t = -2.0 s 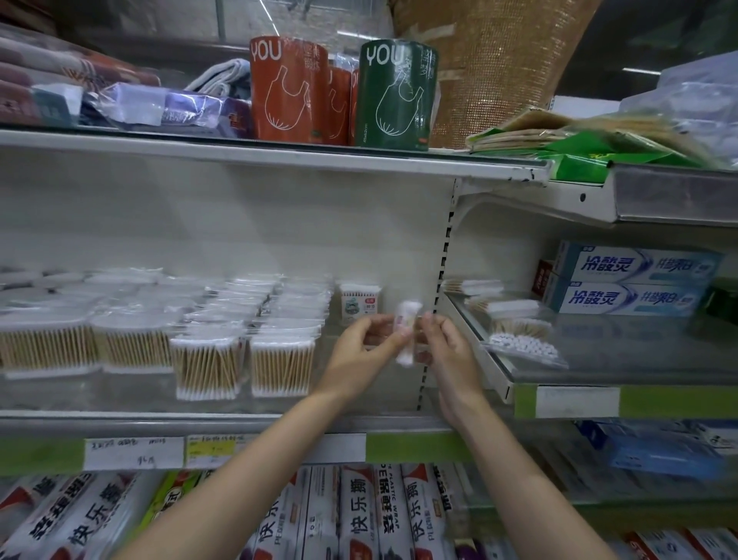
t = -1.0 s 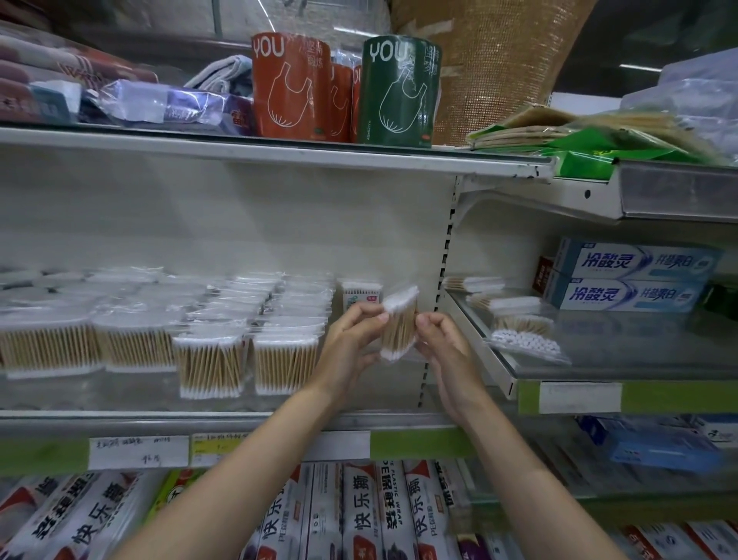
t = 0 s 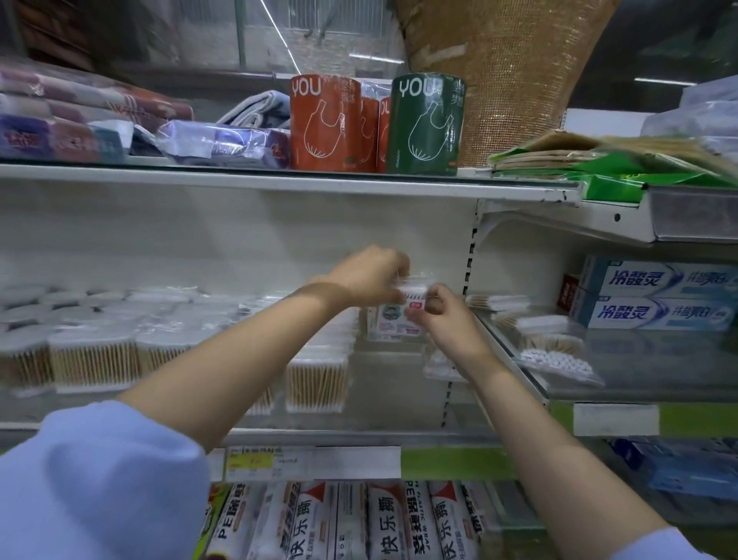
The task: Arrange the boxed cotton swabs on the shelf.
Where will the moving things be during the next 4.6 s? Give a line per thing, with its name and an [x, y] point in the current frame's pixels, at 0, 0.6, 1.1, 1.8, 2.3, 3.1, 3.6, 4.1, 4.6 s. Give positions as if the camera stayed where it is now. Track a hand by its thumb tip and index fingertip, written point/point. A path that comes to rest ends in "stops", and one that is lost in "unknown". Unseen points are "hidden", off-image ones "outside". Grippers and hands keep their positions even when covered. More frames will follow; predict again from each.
small cotton swab pack: [402, 309] [386, 323] [387, 329] [387, 329] [387, 329] [387, 329] [387, 329] [387, 329] hidden
small cotton swab pack: [441, 365] [435, 350] [432, 356] [428, 333] [428, 330] [420, 325] [435, 313] [399, 304] [388, 336]
left hand: [404, 295]/[401, 279] [387, 307]/[386, 294] [412, 289]/[419, 273] [416, 335]/[416, 325] [414, 325]/[410, 315] [397, 321]/[422, 325] [427, 311]/[437, 310] [398, 279]/[397, 260] [384, 313]/[387, 301]
right hand: [404, 308]/[411, 298] [434, 336]/[433, 315] [436, 357]/[420, 331] [434, 337]/[433, 327] [436, 339]/[430, 332] [437, 335]/[431, 318] [441, 319]/[429, 306] [409, 308]/[416, 301] [401, 332]/[405, 335]

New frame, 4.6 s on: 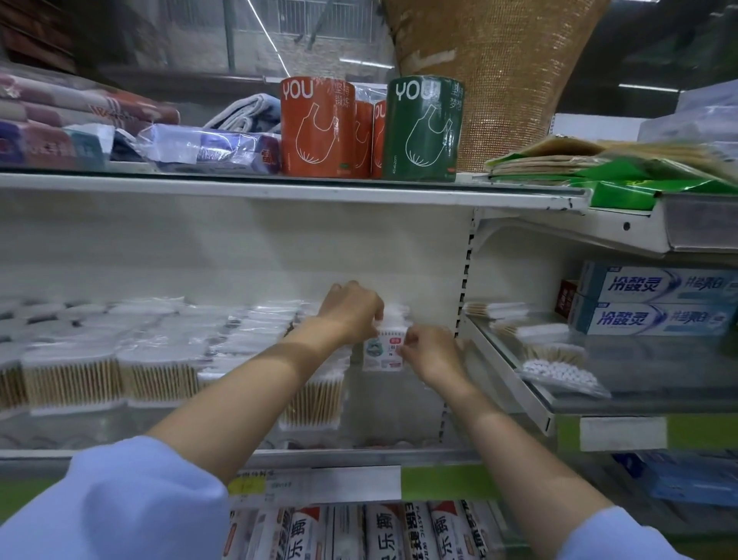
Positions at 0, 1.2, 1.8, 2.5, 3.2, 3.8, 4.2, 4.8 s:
small cotton swab pack: [385, 346] hidden [383, 369] [383, 369] [383, 369] hidden hidden hidden
small cotton swab pack: hidden [423, 355] [420, 343] [402, 331] [414, 341] [385, 353] [405, 371] [405, 371]
small cotton swab pack: [562, 372] [562, 372] [562, 372] [562, 372] [562, 372] [562, 372] [562, 372] [557, 348]
left hand: [380, 323]/[383, 310] [403, 335]/[407, 305] [389, 314]/[373, 295] [376, 316]/[392, 315] [392, 321]/[416, 311] [365, 306]/[381, 299] [413, 321]/[430, 314] [526, 329]/[528, 335]
right hand: [398, 342]/[401, 344] [443, 313]/[437, 327] [431, 323]/[414, 332] [425, 331]/[421, 312] [398, 340]/[402, 339] [393, 351]/[407, 317] [435, 326]/[442, 290] [528, 339]/[545, 312]

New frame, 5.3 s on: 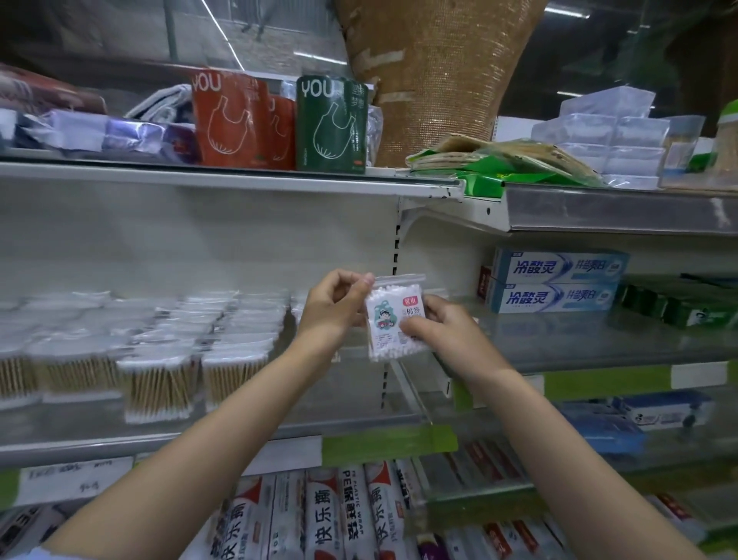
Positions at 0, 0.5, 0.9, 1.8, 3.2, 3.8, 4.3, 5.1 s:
small cotton swab pack: [395, 318] [364, 312] [335, 323] [333, 324] [315, 357] stops
small cotton swab pack: [443, 313] [443, 313] [443, 313] [443, 313] [443, 313] [436, 310] [363, 314] [306, 319]
left hand: [372, 274]/[369, 287] [374, 309]/[356, 299] [326, 304]/[329, 309] [321, 302]/[332, 294] [340, 307]/[356, 299] [406, 332]/[425, 301] [352, 284]/[355, 282] [346, 308]/[329, 299]
right hand: [398, 320]/[393, 309] [366, 313]/[365, 307] [358, 316]/[347, 303] [338, 316]/[330, 313] [368, 315]/[375, 291] [465, 318]/[455, 293] [388, 301]/[383, 298] [349, 311]/[342, 301]

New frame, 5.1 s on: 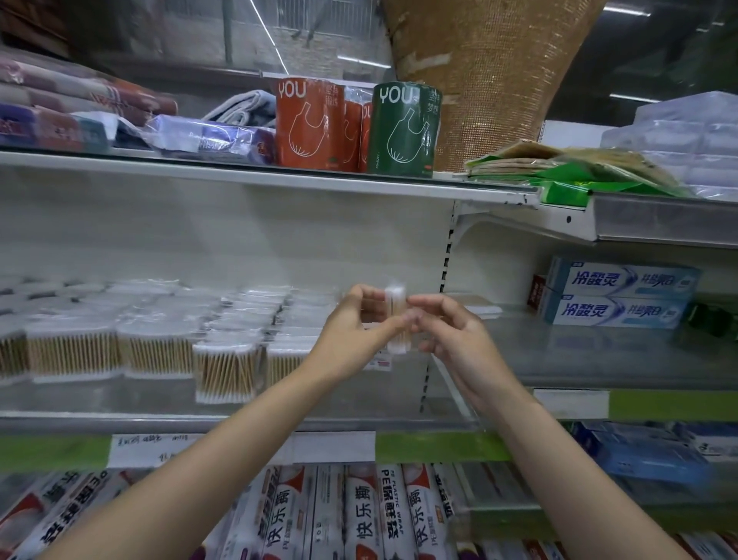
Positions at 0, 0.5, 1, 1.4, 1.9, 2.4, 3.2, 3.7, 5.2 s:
small cotton swab pack: [397, 318] [397, 315] [390, 311] [392, 320] [375, 354] [370, 355] stops
small cotton swab pack: [480, 307] [480, 307] [480, 307] [480, 307] [480, 307] [474, 304] [483, 308] [454, 317] [383, 321]
left hand: [409, 310]/[393, 299] [374, 296]/[386, 305] [380, 317]/[370, 294] [375, 294]/[387, 290] [360, 324]/[381, 318] [442, 300]/[453, 293] [470, 318]/[458, 300] [435, 281]/[432, 296] [384, 322]/[389, 298]
right hand: [412, 312]/[405, 302] [412, 305]/[406, 298] [402, 321]/[405, 299] [390, 317]/[383, 314] [390, 359]/[402, 355] [489, 308]/[481, 294] [493, 322]/[487, 307] [456, 290]/[450, 290] [398, 330]/[402, 314]

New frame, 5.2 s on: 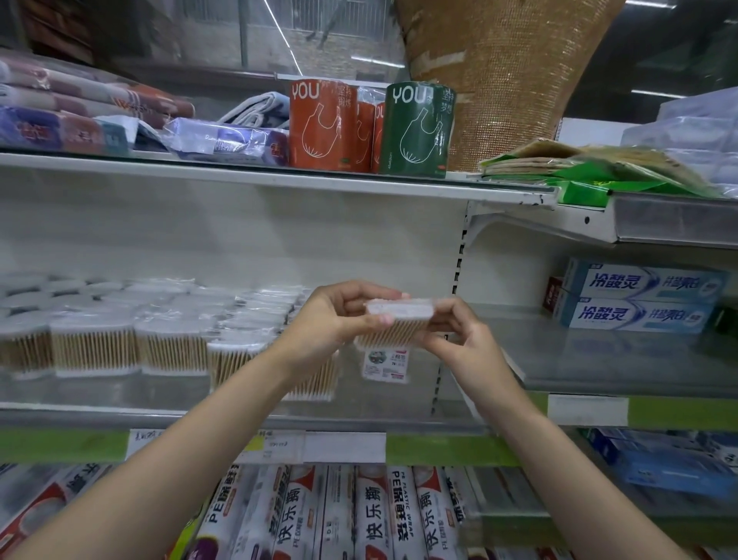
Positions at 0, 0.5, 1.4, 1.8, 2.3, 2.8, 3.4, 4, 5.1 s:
small cotton swab pack: [394, 322] [384, 363] [384, 367] [392, 371] [403, 378] [386, 364] [385, 365] hidden hidden
small cotton swab pack: [314, 379] [314, 379] [314, 379] [314, 379] [314, 379] [314, 379] [314, 379] [296, 375] [290, 375]
left hand: [395, 323]/[401, 299] [378, 340]/[375, 320] [349, 338]/[371, 320] [349, 339]/[374, 316] [359, 344]/[380, 320] [346, 340]/[360, 313] [322, 337]/[333, 322] [274, 347]/[300, 325] [273, 343]/[296, 320]
right hand: [410, 331]/[414, 315] [389, 358]/[407, 349] [379, 356]/[370, 339] [396, 337]/[386, 351] [392, 360]/[392, 348] [385, 357]/[381, 339] [380, 344]/[385, 323] [297, 358]/[296, 331] [311, 357]/[302, 354]

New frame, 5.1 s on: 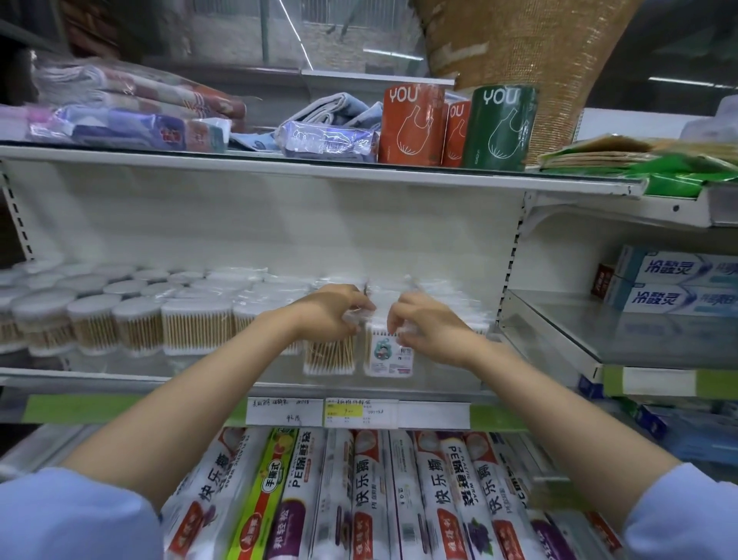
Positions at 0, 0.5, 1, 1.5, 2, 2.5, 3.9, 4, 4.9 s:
small cotton swab pack: [390, 350] [392, 353] [366, 342] stops
small cotton swab pack: [330, 352] [330, 352] [332, 348] [312, 350] [325, 347] stops
wide cotton swab pack: [258, 320] [258, 320] [258, 320] [258, 320] [258, 320] [258, 320] [233, 337] [232, 345] [267, 330]
left hand: [360, 324]/[376, 304] [316, 301]/[334, 293] [289, 307]/[315, 313] [281, 300]/[314, 310] [281, 303]/[314, 304] [276, 295]/[309, 299] [207, 303]/[233, 297] [213, 300]/[233, 299] [199, 304]/[227, 303]
right hand: [397, 336]/[389, 334] [388, 338]/[392, 323] [323, 334]/[317, 313] [315, 332]/[299, 323] [328, 340]/[321, 331] [333, 331]/[323, 327] [257, 321]/[228, 301] [237, 312]/[226, 314] [276, 322]/[259, 302]

